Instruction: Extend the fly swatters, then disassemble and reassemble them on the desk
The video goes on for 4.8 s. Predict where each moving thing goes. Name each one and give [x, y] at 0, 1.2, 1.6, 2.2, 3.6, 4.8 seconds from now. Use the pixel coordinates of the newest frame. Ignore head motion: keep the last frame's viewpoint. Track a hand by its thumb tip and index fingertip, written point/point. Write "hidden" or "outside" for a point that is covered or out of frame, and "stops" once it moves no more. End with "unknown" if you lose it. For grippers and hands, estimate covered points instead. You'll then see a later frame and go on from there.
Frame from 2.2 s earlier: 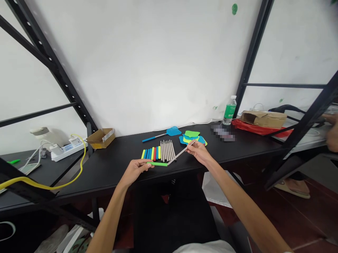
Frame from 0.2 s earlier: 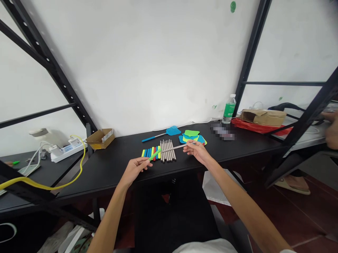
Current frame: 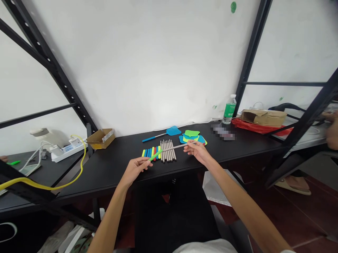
left hand: [150, 161]/[151, 159] [149, 161]/[151, 160] [149, 160]/[151, 161] [149, 162]/[151, 160] [145, 159]/[146, 157] [141, 156]/[143, 155]
right hand: [188, 142]/[188, 144] [188, 143]/[187, 144] [188, 142]/[187, 145] [188, 143]/[188, 144] [186, 143]/[186, 144] [181, 152]/[181, 151]

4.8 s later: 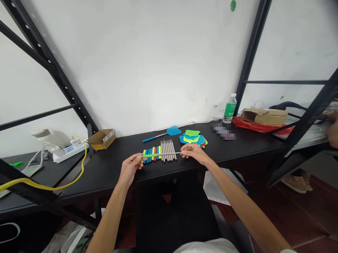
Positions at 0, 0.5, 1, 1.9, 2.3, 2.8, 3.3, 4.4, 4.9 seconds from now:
green swatter handle: [149, 156] [149, 156] [150, 158] [151, 160] [152, 160] [154, 161] [154, 164] [140, 161] [140, 161]
telescopic metal rod: [172, 153] [171, 154] [171, 154] [171, 155] [172, 155] [173, 156] [172, 158] [157, 152] [158, 152]
left hand: [142, 156]/[143, 155] [141, 156]/[143, 155] [144, 159]/[146, 156] [148, 162]/[149, 159] [150, 163]/[151, 160] [152, 164]/[153, 160] [155, 166]/[157, 162] [142, 159]/[144, 167] [143, 159]/[146, 163]
right hand: [182, 152]/[181, 151] [180, 154]/[180, 155] [181, 153]/[180, 155] [181, 152]/[182, 156] [180, 151]/[182, 157] [180, 151]/[184, 158] [178, 151]/[183, 161] [188, 137]/[191, 128] [190, 138]/[193, 129]

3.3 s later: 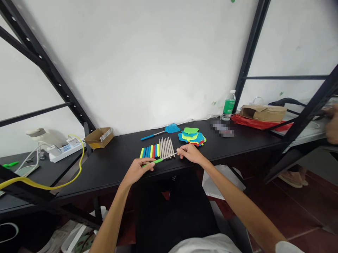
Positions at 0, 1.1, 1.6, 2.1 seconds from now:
green swatter handle: [153, 162] [138, 160] stops
telescopic metal rod: [171, 156] [155, 150] stops
green mesh swatter head: [191, 130] [188, 131] [189, 131] [190, 123]
left hand: [154, 164]/[156, 160] [140, 158]/[142, 165] [141, 157]/[144, 161] [142, 157]/[146, 159]
right hand: [177, 149]/[182, 158] [187, 134]/[190, 126] [188, 135]/[192, 126] [189, 125]/[194, 124]

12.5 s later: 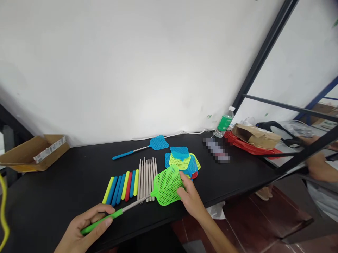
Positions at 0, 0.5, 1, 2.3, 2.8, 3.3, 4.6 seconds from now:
green swatter handle: [102, 222] [111, 218] [113, 206] [123, 159] stops
telescopic metal rod: [136, 202] [143, 200] [142, 193] [140, 152] stops
green mesh swatter head: [167, 186] [174, 182] [170, 175] [157, 145] stops
telescopic metal rod: [158, 179] [158, 179] [158, 179] [158, 179] [158, 179] [158, 179] [167, 186]
left hand: [112, 220]/[113, 212] [113, 220]/[116, 213] [115, 210]/[118, 200] [111, 179]/[109, 176] [108, 197]/[105, 198] [105, 201]/[106, 199] [104, 201]/[102, 205]
right hand: [179, 187]/[174, 173] [177, 185]/[173, 176] [181, 184]/[178, 168] [175, 186]/[169, 182] [176, 152]/[182, 140] [177, 154]/[182, 142] [177, 180]/[174, 180]

